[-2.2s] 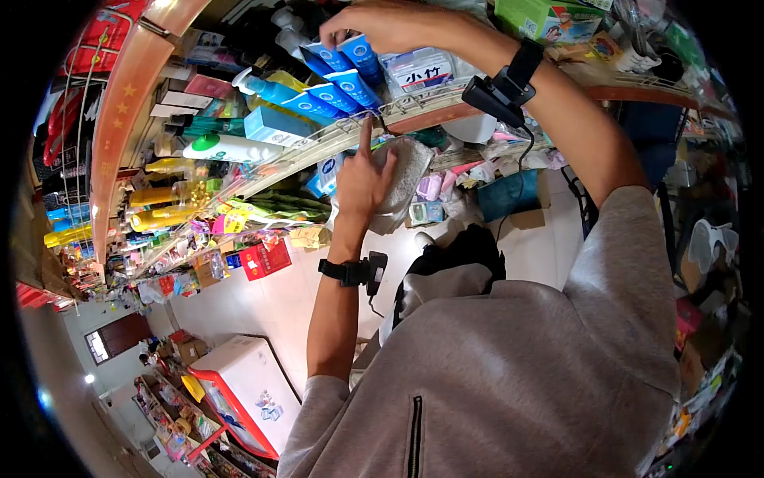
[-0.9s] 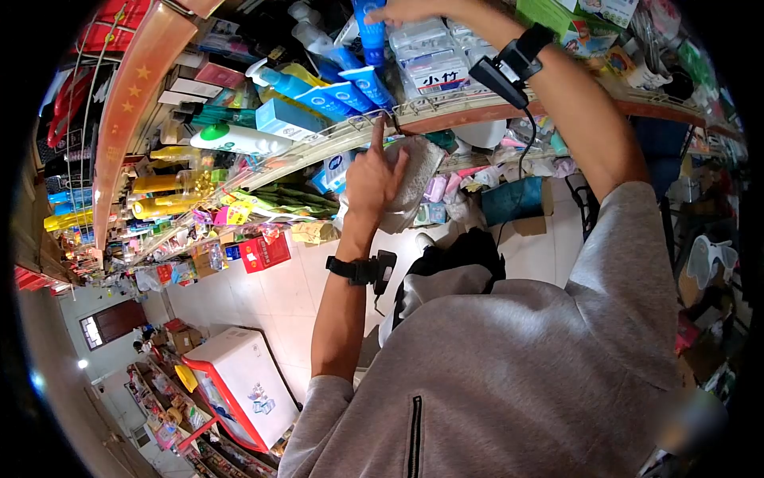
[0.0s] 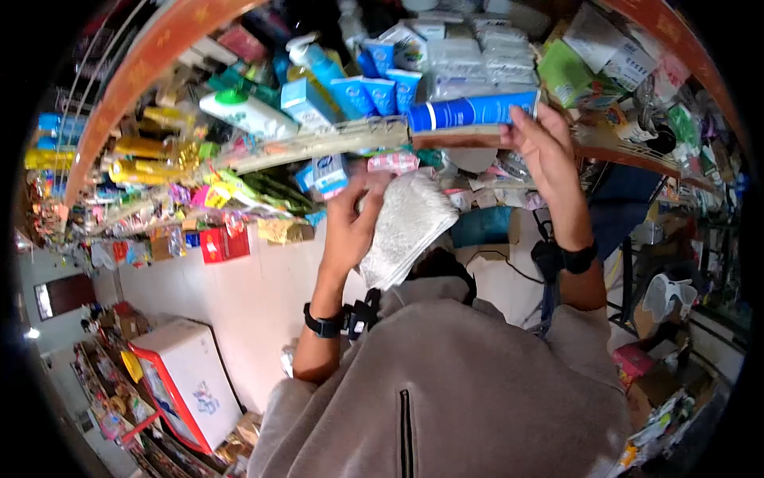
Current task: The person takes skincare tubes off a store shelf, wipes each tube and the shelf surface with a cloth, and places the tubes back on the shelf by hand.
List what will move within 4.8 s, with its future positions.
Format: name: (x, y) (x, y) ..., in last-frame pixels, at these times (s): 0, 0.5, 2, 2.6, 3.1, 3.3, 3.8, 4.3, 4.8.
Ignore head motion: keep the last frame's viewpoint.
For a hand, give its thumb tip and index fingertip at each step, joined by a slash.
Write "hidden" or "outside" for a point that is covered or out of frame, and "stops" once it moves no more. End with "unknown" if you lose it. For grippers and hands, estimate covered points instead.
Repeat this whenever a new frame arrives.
grey-white folded cloth: (406, 225) (387, 261) (356, 292) (336, 258) (327, 254) (318, 241) (320, 241) (301, 239) (290, 240)
blue skincare tube: (474, 111) (406, 199) (373, 235) (409, 187) (341, 247) (339, 258) (342, 250) (333, 260) (338, 269)
left hand: (381, 186)/(386, 179) (370, 230)/(361, 207) (342, 259)/(336, 242) (302, 230)/(335, 223) (308, 256)/(308, 234) (310, 261)/(309, 236) (303, 240)/(317, 220) (287, 224)/(295, 206) (281, 242)/(293, 220)
right hand: (515, 109)/(503, 108) (453, 179)/(442, 164) (422, 248)/(403, 204) (438, 212)/(429, 187) (376, 259)/(356, 232) (364, 271)/(352, 245) (376, 262)/(355, 237) (361, 270)/(338, 247) (367, 257)/(361, 277)

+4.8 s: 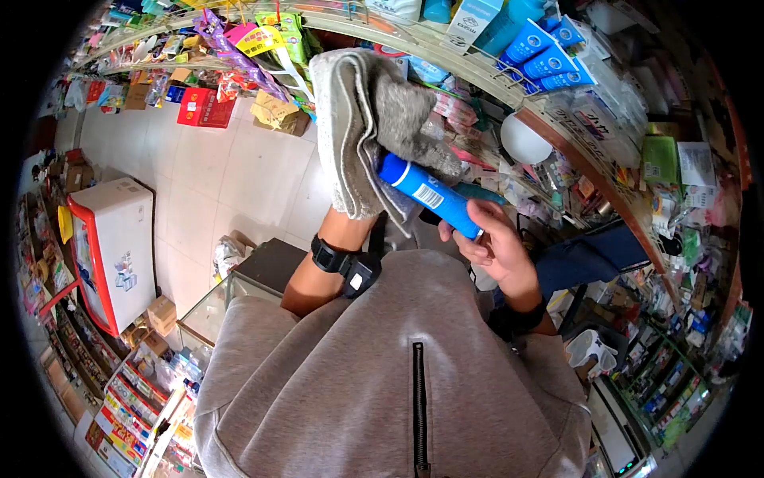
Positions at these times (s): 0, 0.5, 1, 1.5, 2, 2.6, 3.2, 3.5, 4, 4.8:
grey-white folded cloth: (370, 129) (357, 135) (362, 145) (369, 144) (377, 141) (404, 145) (409, 155) (409, 157) (350, 138) (367, 134)
blue skincare tube: (431, 195) (421, 186) (415, 181) (417, 178) (427, 175) (440, 168) (472, 137) (476, 151) (496, 150) (417, 183)
left hand: (362, 125)/(383, 108) (362, 136)/(381, 118) (374, 126)/(402, 115) (385, 142)/(411, 138) (386, 150)/(411, 147) (415, 145)/(400, 118) (432, 138)/(431, 118) (425, 144)/(424, 126) (318, 119)/(346, 93) (351, 86)/(372, 91)
right hand: (476, 200)/(446, 215) (460, 185)/(434, 206) (452, 179)/(468, 139) (419, 187)/(422, 160) (427, 185)/(433, 153) (433, 177)/(444, 143) (480, 151)/(499, 117) (462, 161)/(477, 132) (552, 155)/(549, 137) (420, 206)/(442, 195)

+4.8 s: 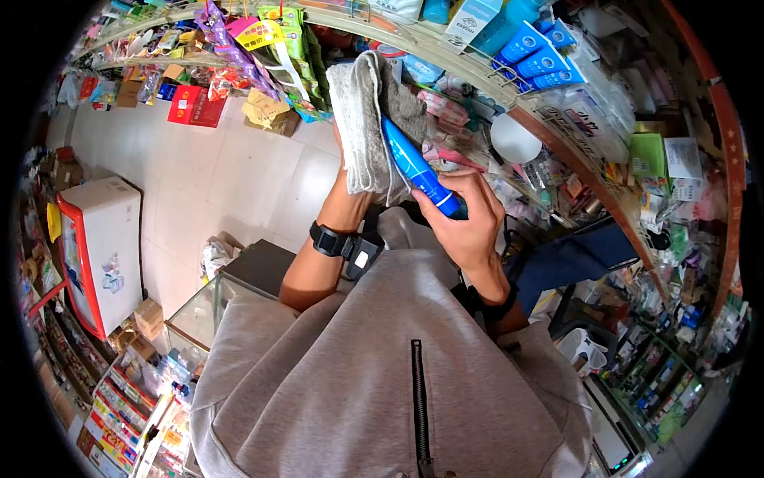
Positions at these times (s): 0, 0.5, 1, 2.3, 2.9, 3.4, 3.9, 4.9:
grey-white folded cloth: (370, 123) (371, 144) (376, 134) (388, 154) (364, 170) (404, 153) (475, 155) (467, 160)
blue skincare tube: (419, 170) (421, 141) (400, 154) (463, 159) (445, 152) (636, 150) (582, 61) (554, 41)
left hand: (357, 75)/(376, 82) (349, 117)/(375, 111) (350, 92)/(372, 85) (378, 113)/(410, 109) (384, 149)/(407, 159) (410, 109)/(425, 131) (490, 142)/(488, 106) (480, 145)/(477, 113)
right hand: (422, 193)/(444, 181) (436, 172)/(458, 164) (419, 217)/(431, 183) (476, 144)/(475, 132) (472, 139)/(459, 135) (650, 160)/(668, 148) (603, 68)/(601, 59) (567, 51)/(566, 52)

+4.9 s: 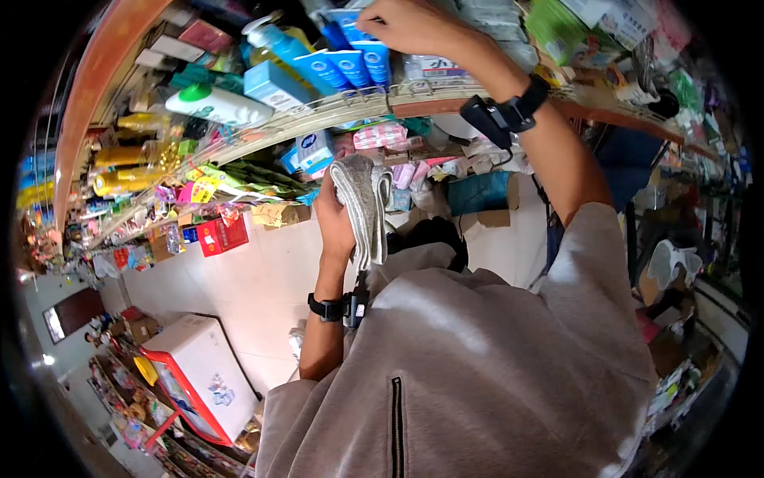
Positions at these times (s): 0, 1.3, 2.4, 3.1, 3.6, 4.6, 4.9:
grey-white folded cloth: (363, 203) (311, 107) (297, 220) (291, 150) (340, 182) (302, 212) (336, 204)
blue skincare tube: (356, 26) (278, 61) stops
left hand: (362, 184)/(345, 156) (325, 97)/(311, 74) (265, 200)/(276, 172) (332, 111)/(328, 81) (316, 163)/(318, 141) (283, 210)/(301, 183) (329, 189)/(311, 162)
right hand: (360, 29)/(367, 27) (323, 52)/(324, 45) (328, 60)/(320, 47) (329, 49)/(322, 44) (345, 39)/(331, 30) (306, 275)/(290, 260) (322, 18)/(337, 3)

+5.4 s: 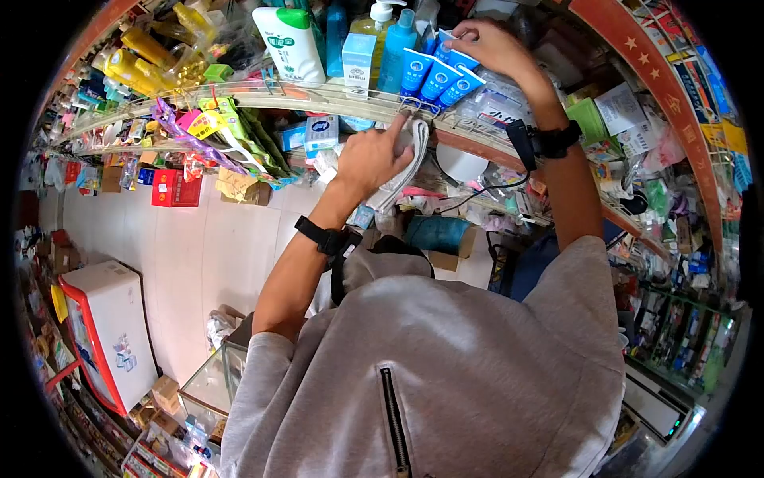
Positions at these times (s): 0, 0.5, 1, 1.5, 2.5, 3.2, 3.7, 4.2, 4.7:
blue skincare tube: (461, 61) (458, 55) (449, 48) (458, 52) (476, 62) (472, 61) (462, 57) stops
left hand: (410, 147)/(402, 103) (419, 146)/(410, 101) (424, 136)/(409, 110) (428, 136)/(405, 121) stops
right hand: (447, 42)/(453, 37) (446, 43)/(450, 35) (457, 30)/(467, 34) (475, 35)/(476, 35) (500, 57)/(497, 58) (495, 56)/(494, 59) (488, 55)/(487, 46) (491, 52)/(488, 53) (488, 56)/(486, 57)

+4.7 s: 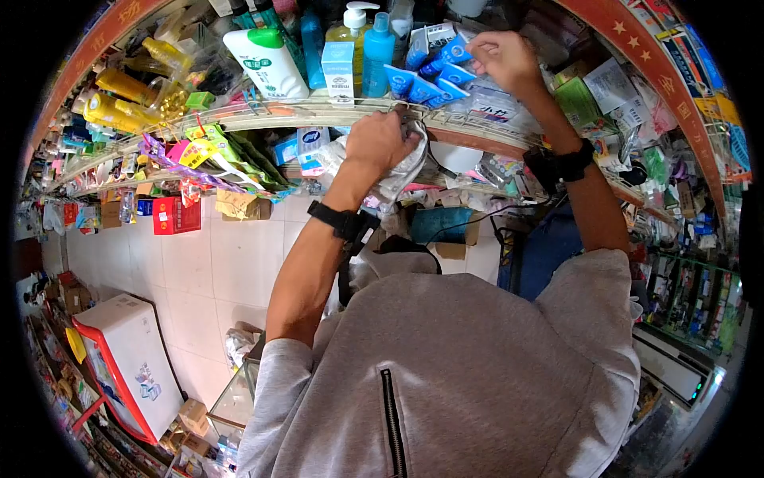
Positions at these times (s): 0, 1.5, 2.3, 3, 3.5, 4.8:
grey-white folded cloth: (396, 170) (397, 152) (397, 154) (394, 155) (344, 137) (349, 134)
left hand: (418, 136)/(390, 122) (404, 111)/(388, 103) (413, 115)/(388, 108) (412, 120)/(401, 92) (405, 115)/(404, 105) (405, 109)/(400, 104)
right hand: (470, 49)/(467, 50) (438, 44)/(440, 41) (425, 38)/(425, 34) (446, 46)/(447, 48) (445, 47)/(446, 48) (453, 37)/(459, 43)

